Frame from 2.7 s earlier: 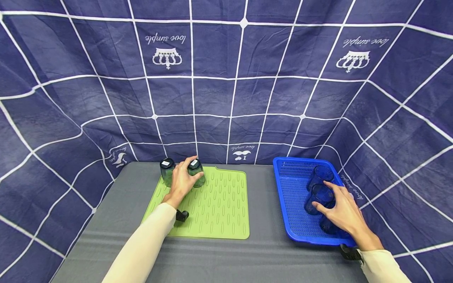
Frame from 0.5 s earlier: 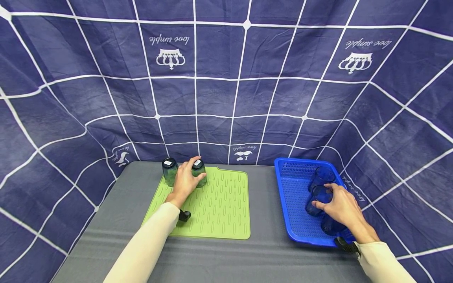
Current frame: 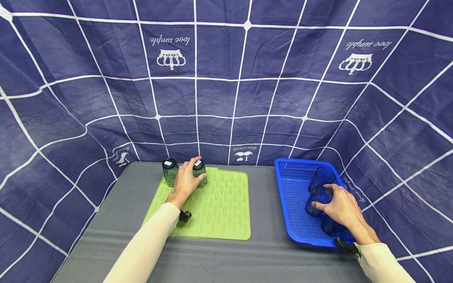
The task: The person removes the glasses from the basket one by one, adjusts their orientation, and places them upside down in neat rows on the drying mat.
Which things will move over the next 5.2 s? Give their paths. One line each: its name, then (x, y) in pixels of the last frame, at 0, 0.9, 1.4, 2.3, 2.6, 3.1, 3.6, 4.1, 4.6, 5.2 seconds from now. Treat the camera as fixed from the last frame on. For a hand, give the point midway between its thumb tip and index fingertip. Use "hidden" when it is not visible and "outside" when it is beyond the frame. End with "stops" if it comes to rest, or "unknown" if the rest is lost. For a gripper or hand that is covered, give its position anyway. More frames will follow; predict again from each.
dark tinted drinking glass: (319, 200) (315, 194) (313, 188) (298, 184) (295, 185) (286, 186) (278, 187) (269, 191) (259, 193) (251, 198)
left hand: (200, 167) (199, 163) (200, 161) (205, 160) (209, 161) (215, 164) (218, 171) (223, 180) (228, 190) (234, 199)
right hand: (320, 196) (315, 189) (314, 184) (302, 181) (298, 182) (290, 184) (283, 187) (274, 189) (266, 193) (258, 197)

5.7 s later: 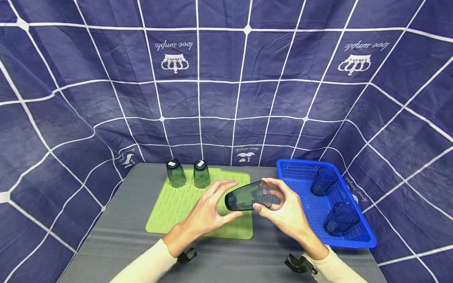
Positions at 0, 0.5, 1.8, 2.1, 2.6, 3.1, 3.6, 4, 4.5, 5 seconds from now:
dark tinted drinking glass: (247, 197) (245, 197) (240, 194) (239, 194) (236, 194) (232, 193) (230, 190) (228, 189) (229, 187) (227, 184)
left hand: (238, 201) (239, 203) (235, 197) (233, 196) (231, 196) (227, 195) (224, 191) (223, 190) (225, 188) (223, 183)
right hand: (256, 195) (255, 195) (255, 192) (253, 193) (249, 194) (249, 192) (251, 191) (255, 193) (265, 192) (273, 189)

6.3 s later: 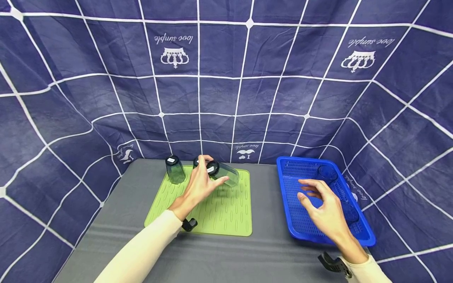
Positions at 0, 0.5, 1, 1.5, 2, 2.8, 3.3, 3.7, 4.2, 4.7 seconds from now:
dark tinted drinking glass: (348, 211) (348, 211) (348, 211) (348, 211) (348, 211) (348, 211) (348, 211) (330, 205) stops
left hand: (217, 170) (218, 166) (221, 165) (223, 166) (226, 165) (231, 165) stops
right hand: (298, 189) (307, 193) (311, 196) (317, 197) (325, 202) (331, 204) (334, 205) (335, 207) stops

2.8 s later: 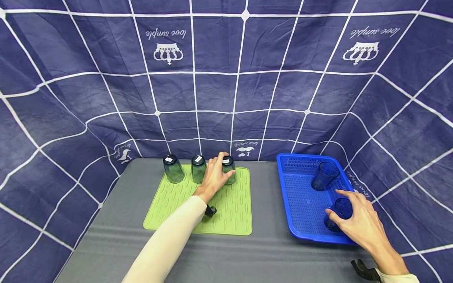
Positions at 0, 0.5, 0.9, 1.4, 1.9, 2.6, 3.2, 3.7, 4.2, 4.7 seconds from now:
dark tinted drinking glass: (339, 214) (339, 214) (330, 212) (332, 212) (332, 213) (335, 217) (331, 219) (325, 216) (321, 216) (314, 222)
right hand: (332, 203) (336, 203) (337, 206) (337, 206) (337, 207) (337, 208) (333, 207) (330, 201) (323, 196) (316, 192)

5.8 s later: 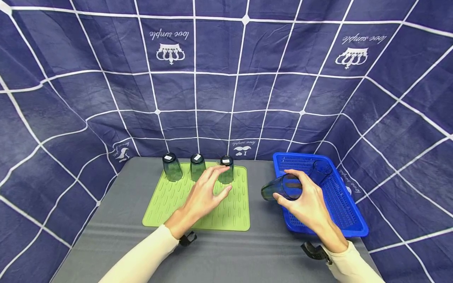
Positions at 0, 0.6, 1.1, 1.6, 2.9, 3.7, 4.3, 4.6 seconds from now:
dark tinted drinking glass: (282, 189) (268, 189) (257, 191) (248, 194) (239, 196) (236, 195) (232, 194) (228, 193)
left hand: (227, 178) (232, 188) (234, 194) (236, 199) (233, 199) (228, 199) (223, 196) (218, 193)
right hand: (279, 185) (266, 186) (257, 188) (250, 189) (244, 190) (243, 191) (242, 191) (240, 193)

